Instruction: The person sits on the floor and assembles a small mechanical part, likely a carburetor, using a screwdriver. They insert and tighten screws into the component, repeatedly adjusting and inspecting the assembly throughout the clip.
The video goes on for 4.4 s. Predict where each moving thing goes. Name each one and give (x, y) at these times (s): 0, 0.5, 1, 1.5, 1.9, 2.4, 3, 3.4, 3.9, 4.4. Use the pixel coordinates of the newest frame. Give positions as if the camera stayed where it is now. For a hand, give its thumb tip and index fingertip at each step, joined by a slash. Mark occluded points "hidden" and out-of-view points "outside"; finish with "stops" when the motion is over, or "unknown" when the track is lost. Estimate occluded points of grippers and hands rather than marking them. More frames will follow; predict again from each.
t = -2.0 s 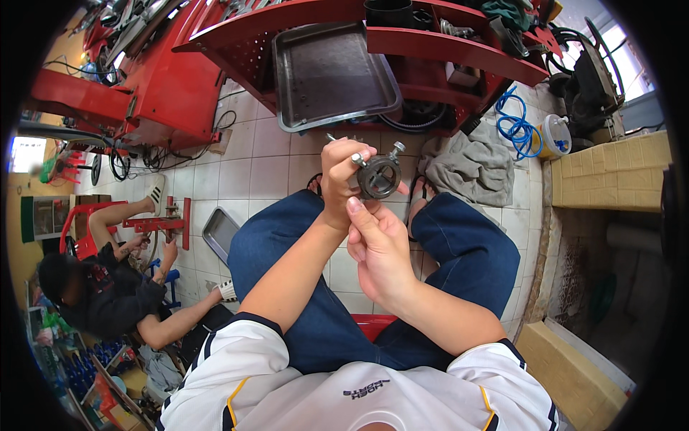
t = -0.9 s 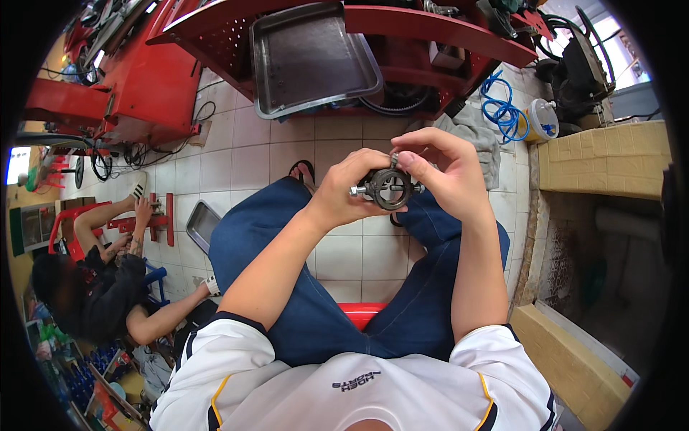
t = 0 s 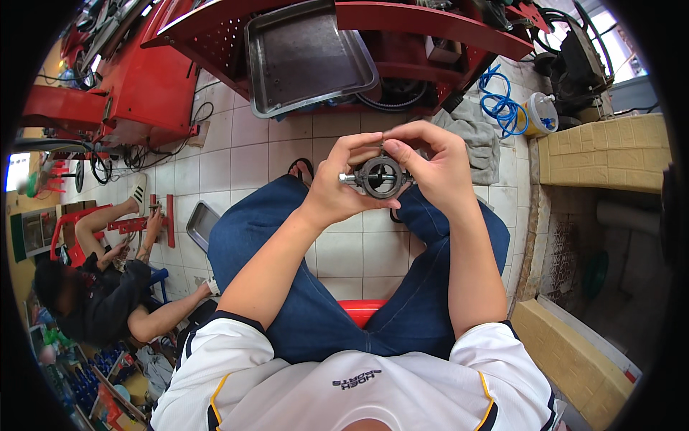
metal ring puller tool with side bolts: (380, 178) (369, 166) (361, 159) (362, 157) (355, 147) (354, 151) (377, 183) stops
left hand: (397, 211)/(378, 135) (391, 196)/(371, 123) (386, 188)/(363, 122) (385, 188)/(363, 120) (369, 155)/(338, 113) (367, 158)/(338, 120) (387, 229)/(378, 140) (386, 226)/(370, 140) (389, 218)/(372, 137) (391, 219)/(374, 137)
right hand: (388, 145)/(392, 135) (406, 145)/(400, 146) (395, 152)/(392, 153) (389, 159)/(389, 148) (332, 190)/(337, 175) (331, 186)/(318, 170) (385, 145)/(385, 144) (383, 149)/(388, 131) (381, 145)/(380, 124) (383, 139)/(382, 117)

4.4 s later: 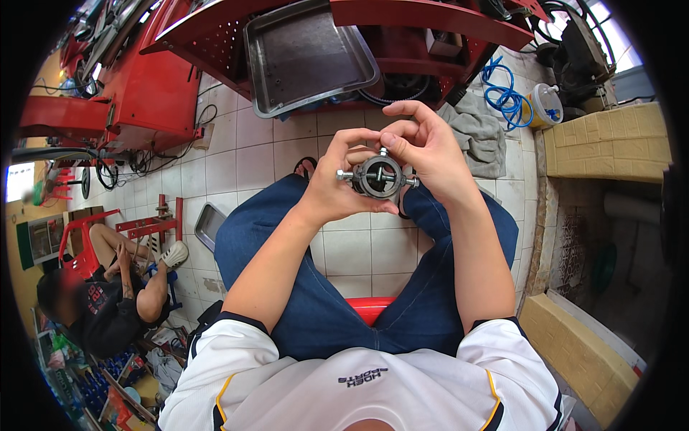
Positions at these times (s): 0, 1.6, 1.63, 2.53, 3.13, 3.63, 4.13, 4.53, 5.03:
metal ring puller tool with side bolts: (380, 177) (324, 118) (327, 118) (346, 142) (348, 145) (352, 148) (362, 155) (360, 177) (357, 185)
silver hex bolt: hidden (379, 116) (382, 124) (364, 165) (364, 170) (366, 173) (364, 182) (343, 183) (338, 168)
left hand: (396, 216)/(376, 133) (347, 119)/(314, 109) (352, 121)/(317, 108) (376, 153)/(326, 118) (379, 154)/(328, 121) (378, 158)/(331, 122) (388, 180)/(358, 126) (328, 192)/(385, 149) (314, 134)/(387, 182)
right hand: (384, 135)/(383, 112) (380, 124)/(382, 120) (380, 131)/(383, 126) (364, 175)/(368, 167) (362, 182)/(378, 175) (362, 184)/(377, 176) (356, 197)/(380, 162) (400, 154)/(387, 141) (382, 173)/(373, 160)

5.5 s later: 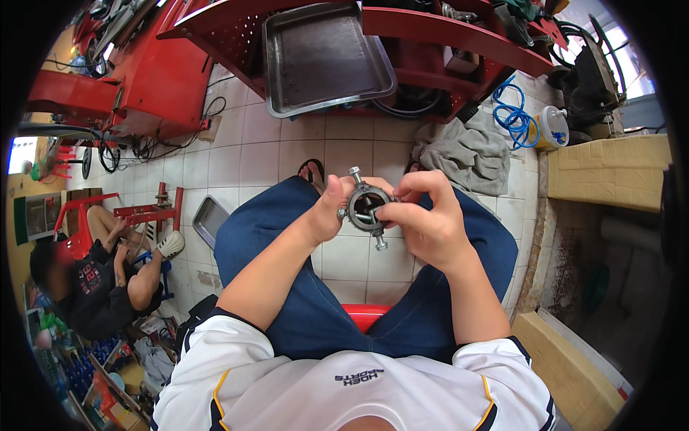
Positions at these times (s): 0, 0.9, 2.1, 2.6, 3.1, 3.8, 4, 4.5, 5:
metal ring puller tool with side bolts: (368, 208) (342, 173) (346, 194) (385, 201) (387, 229) (397, 167) (390, 173) stops
silver hex bolt: (343, 212) (316, 174) (321, 187) (355, 187) (354, 224) hidden hidden hidden hidden
left hand: (318, 174)/(396, 204) (289, 129)/(366, 177) (281, 152)/(330, 181) (345, 191)/(362, 179) (343, 233)/(351, 206) (362, 162)/(370, 157) (353, 167)/(364, 160) (349, 163)/(358, 158) (350, 166)/(358, 160)
right hand: (393, 216)/(385, 211) (383, 181)/(378, 163) (363, 209)/(379, 199) (409, 211)/(424, 202) (419, 242)/(429, 225) (434, 168)/(417, 154) (428, 174)/(414, 160) (415, 179)/(409, 155) (414, 182)/(408, 156)

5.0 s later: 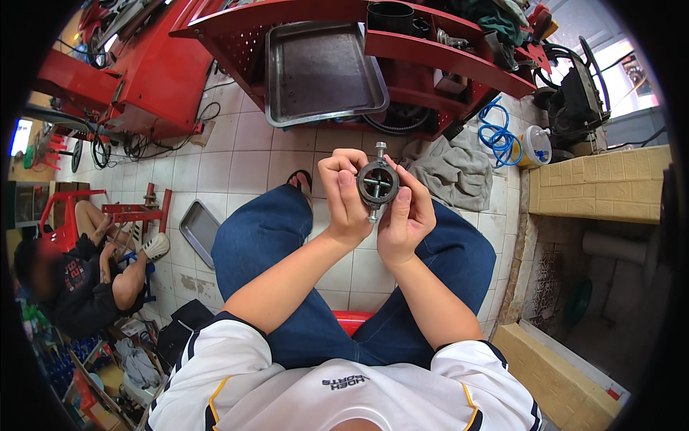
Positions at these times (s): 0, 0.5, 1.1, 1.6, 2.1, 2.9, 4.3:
metal ring puller tool with side bolts: (378, 183) (379, 184) (377, 184) (379, 184) (375, 187) (373, 189) (363, 196)
silver hex bolt: hidden hidden hidden (351, 181) (348, 181) (348, 180) (338, 189)
left hand: (346, 172)/(352, 169) (349, 174)/(353, 170) (348, 176)/(353, 170) (368, 182)/(354, 172) (368, 186)/(353, 171) (362, 190)/(348, 171) (356, 192)/(339, 181)
right hand: (403, 190)/(398, 166) (405, 190)/(399, 165) (405, 189)/(405, 156) (405, 191)/(407, 157) (399, 192)/(401, 159) (397, 194)/(390, 172) (383, 198)/(384, 176)

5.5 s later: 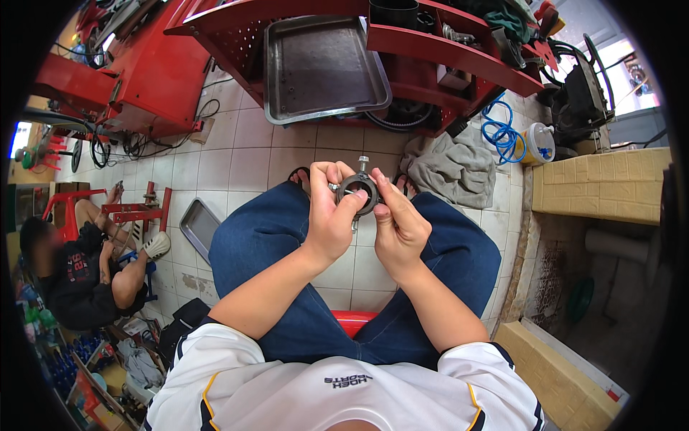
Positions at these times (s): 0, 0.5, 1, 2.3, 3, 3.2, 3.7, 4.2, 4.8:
metal ring puller tool with side bolts: (358, 195) (371, 204) (378, 216) (370, 210) (366, 205) (366, 206) (364, 208) (369, 212) (367, 214)
silver hex bolt: (334, 186) (350, 192) (360, 200) (353, 195) (347, 192) (347, 192) (346, 193) (351, 197) (351, 198)
left hand: (360, 191)/(338, 179) (373, 204)/(355, 186) (382, 215)/(364, 194) (374, 209)/(357, 189) (371, 205)/(353, 185) (370, 205)/(353, 186) (369, 209)/(351, 189) (373, 214)/(356, 192) (373, 217)/(357, 195)
right hand: (372, 201)/(380, 175) (410, 166)/(389, 152) (402, 188)/(385, 183) (388, 230)/(400, 236) (387, 224)/(397, 230) (384, 223)/(394, 230) (380, 229)/(391, 232) (398, 188)/(385, 176) (385, 186)/(385, 191)

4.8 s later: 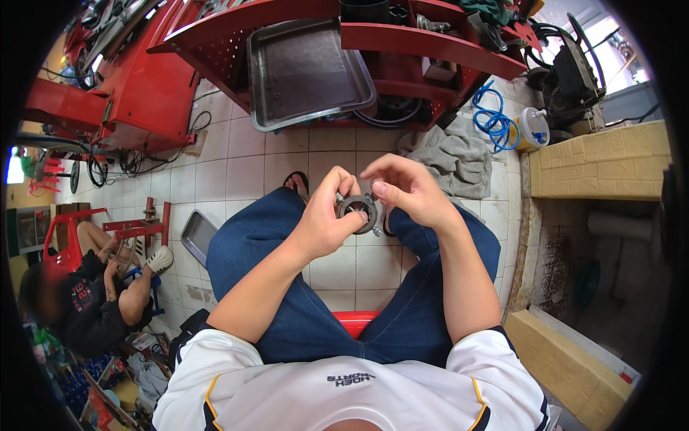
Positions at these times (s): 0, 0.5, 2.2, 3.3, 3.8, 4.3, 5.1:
metal ring puller tool with side bolts: (357, 213) (360, 215) (336, 177) (334, 176) (334, 177) stops
silver hex bolt: (340, 198) (343, 200) (315, 173) (313, 172) (312, 173) (312, 173) hidden
left hand: (363, 216)/(345, 195) (365, 220)/(348, 197) (342, 174)/(321, 166) (338, 171)/(317, 164) (337, 172)/(317, 165) (338, 173)/(317, 166) (316, 157)/(323, 168)
right hand: (372, 184)/(373, 189) (375, 182)/(376, 191) (337, 212)/(339, 219) (335, 206)/(333, 217) (337, 208)/(333, 216) (339, 203)/(334, 218) (332, 209)/(332, 220)

